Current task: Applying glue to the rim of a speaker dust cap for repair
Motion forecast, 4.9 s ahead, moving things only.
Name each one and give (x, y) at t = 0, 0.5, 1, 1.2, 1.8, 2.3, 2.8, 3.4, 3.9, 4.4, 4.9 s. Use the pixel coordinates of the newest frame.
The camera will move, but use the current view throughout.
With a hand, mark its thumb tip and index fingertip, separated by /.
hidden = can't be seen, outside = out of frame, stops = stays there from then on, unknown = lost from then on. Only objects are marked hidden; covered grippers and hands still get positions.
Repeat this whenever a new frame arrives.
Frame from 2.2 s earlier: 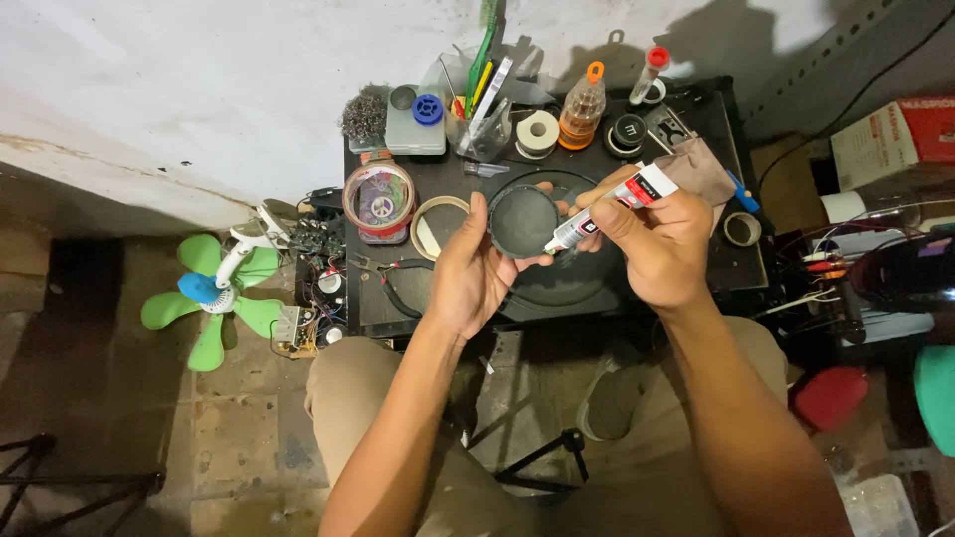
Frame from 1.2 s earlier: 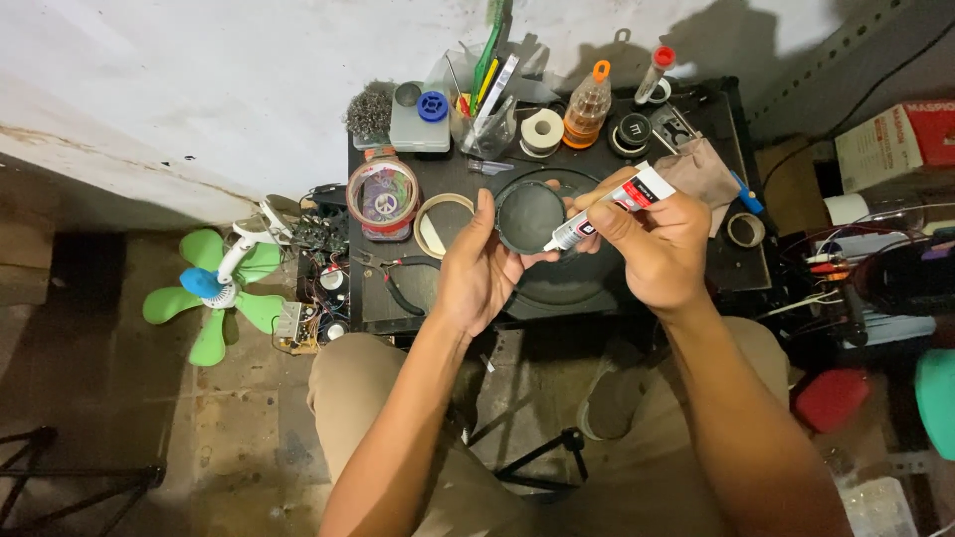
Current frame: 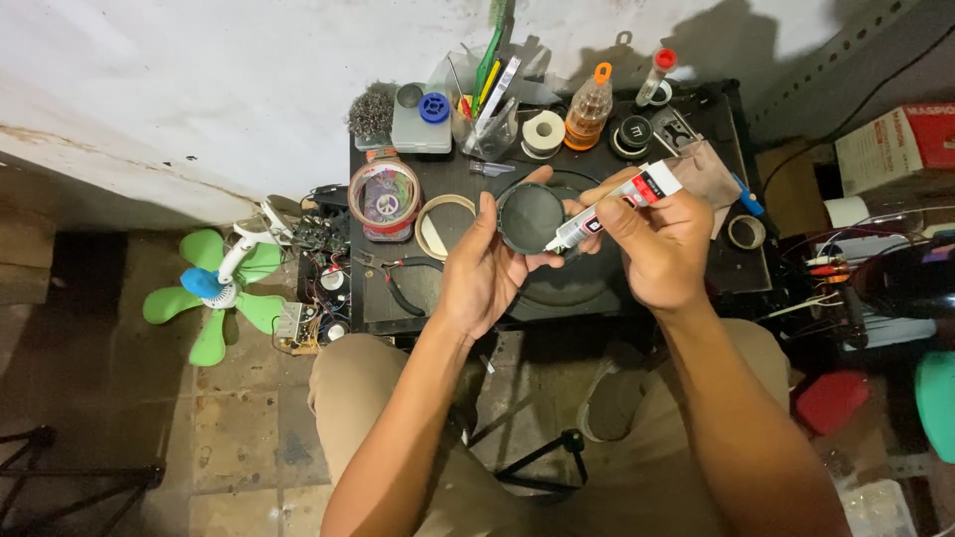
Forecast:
black round speaker dust cap: (530, 218) (530, 217) (528, 217) (529, 217) (531, 216) (534, 216) (537, 215) (542, 215) (546, 216) (551, 216) (554, 217)
left hand: (487, 196)/(545, 171) (489, 197)/(542, 169) (487, 195)/(543, 169) (486, 194)/(543, 167) (488, 194)/(543, 168) (491, 195)/(544, 171) (495, 196)/(545, 167) (504, 198)/(553, 170) (510, 197)/(557, 171) (514, 202)/(558, 175) (520, 203)/(560, 176)

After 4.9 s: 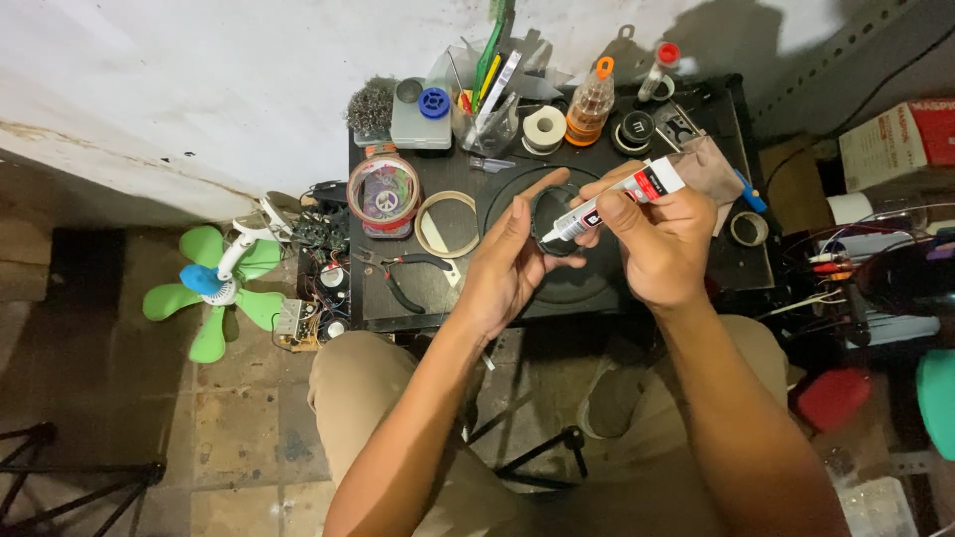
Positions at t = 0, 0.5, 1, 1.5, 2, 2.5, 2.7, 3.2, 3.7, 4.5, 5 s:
black round speaker dust cap: (555, 213) (557, 214) (558, 215) (561, 220) (563, 222) (565, 228) (557, 227) (534, 222) (525, 229) (509, 218) (511, 216)
white and red glue tube: (615, 198) (619, 197) (621, 196) (621, 198) (621, 198) (635, 187) (647, 185) (653, 180) (651, 193) (648, 199) (628, 201)
left hand: (520, 199)/(562, 172) (520, 201)/(561, 174) (522, 200)/(563, 172) (531, 204)/(568, 176) (531, 206)/(568, 179) (529, 206)/(570, 177) (514, 201)/(566, 174) (486, 195)/(552, 169) (474, 198)/(547, 171) (455, 194)/(525, 162) (457, 192)/(528, 161)
right hand: (606, 194)/(588, 191) (608, 192)/(589, 186) (613, 190)/(593, 185) (612, 196)/(592, 190) (610, 197)/(592, 193) (640, 179)/(614, 172) (663, 170)/(631, 165) (662, 173)/(656, 161) (664, 185)/(661, 170) (650, 202)/(637, 181) (625, 204)/(612, 190)

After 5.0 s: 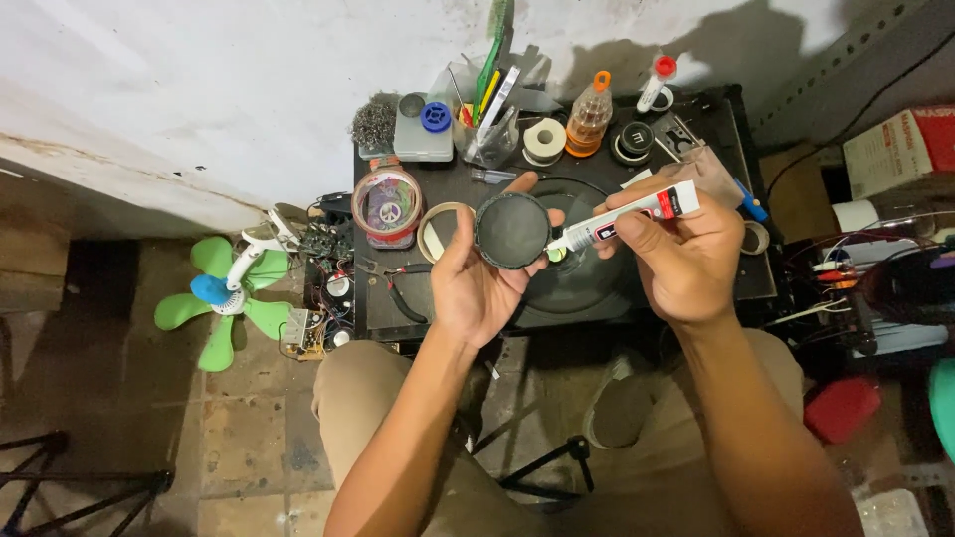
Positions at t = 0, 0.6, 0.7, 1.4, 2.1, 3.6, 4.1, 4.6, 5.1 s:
black round speaker dust cap: (512, 230) (510, 229) (511, 228) (510, 227) (509, 227) (550, 263) stops
white and red glue tube: (627, 215) (625, 214) (624, 213) (625, 214) (632, 207) (652, 200) (648, 199) (663, 195) (652, 195)
left hand: (459, 207)/(529, 175) (458, 208)/(527, 176) (457, 207)/(526, 176) (457, 207)/(526, 176) (457, 207)/(528, 176) (505, 236)/(568, 199) (507, 239)/(570, 201) (509, 239)/(566, 198) (505, 239)/(563, 194)
right hand: (623, 218)/(611, 204) (620, 217)/(610, 202) (618, 215)/(610, 202) (619, 216)/(610, 199) (630, 208)/(618, 190) (660, 199)/(645, 185) (657, 195)/(640, 183) (674, 191)/(656, 178) (664, 193)/(647, 180)

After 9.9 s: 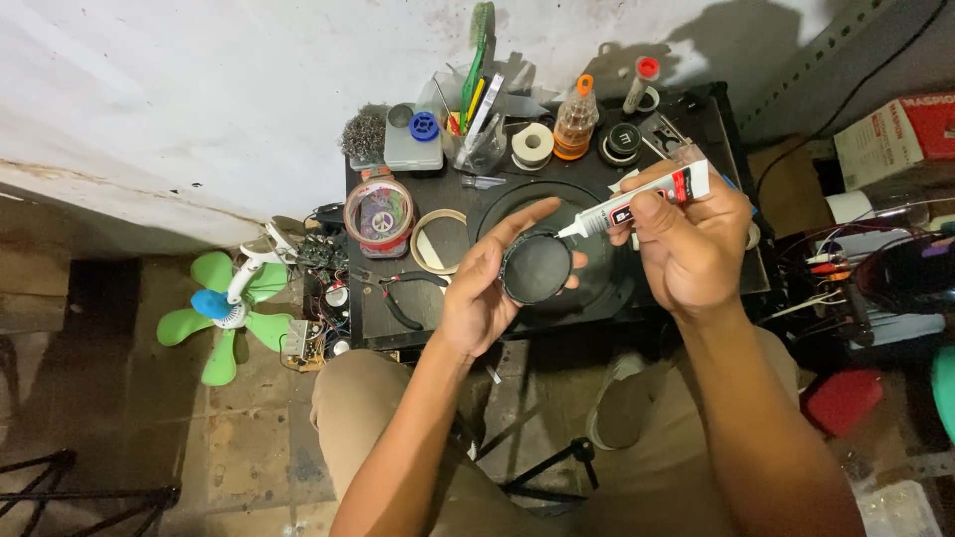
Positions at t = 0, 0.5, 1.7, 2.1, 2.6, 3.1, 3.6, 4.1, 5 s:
black round speaker dust cap: (536, 268) (541, 271) (548, 271) (550, 271) (549, 269) (548, 268) (547, 266) (546, 262) (515, 252)
white and red glue tube: (637, 200) (634, 201) (621, 209) (618, 210) (613, 215) (609, 221) (605, 225) (600, 231) (660, 203)
left hand: (493, 237)/(555, 197) (498, 240)/(559, 200) (515, 244)/(559, 203) (518, 243)/(559, 202) (517, 243)/(557, 202) (518, 243)/(557, 199) (517, 243)/(553, 198) (514, 243)/(550, 198) (465, 226)/(537, 189)
right hand: (637, 196)/(628, 186) (635, 196)/(624, 185) (624, 204)/(614, 192) (616, 206)/(604, 194) (609, 216)/(598, 203) (607, 223)/(597, 210) (602, 226)/(591, 210) (595, 235)/(586, 217) (682, 188)/(651, 181)

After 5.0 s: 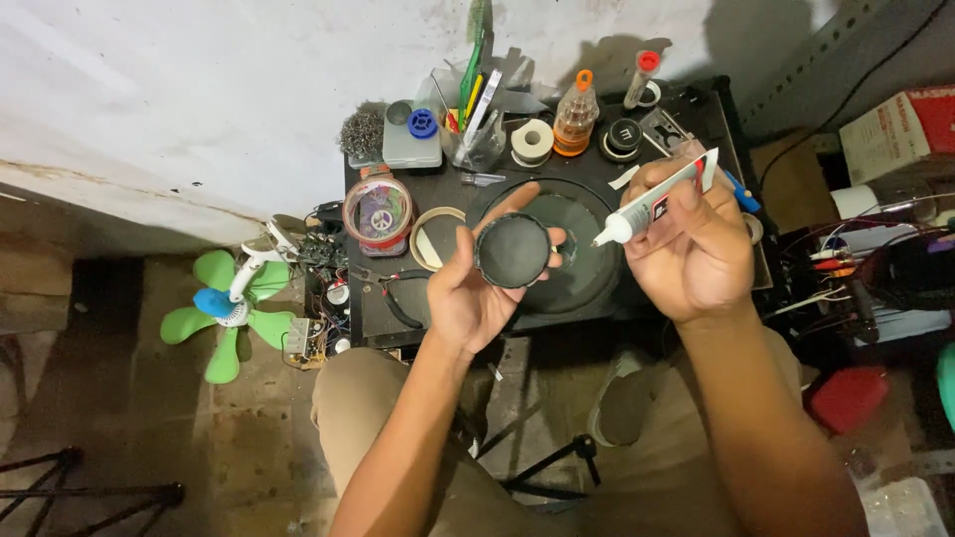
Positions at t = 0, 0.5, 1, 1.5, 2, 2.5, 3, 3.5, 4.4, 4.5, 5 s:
white and red glue tube: (658, 200) (627, 205) (636, 192) (628, 202) (631, 198) (628, 203) (632, 199) (636, 196) stops
right hand: (681, 185)/(649, 178) (626, 203)/(615, 192) (640, 188)/(628, 176) (630, 200)/(615, 186) (632, 193)/(620, 183) (628, 198)/(615, 189) (633, 194)/(620, 184) (634, 191)/(623, 183) stops

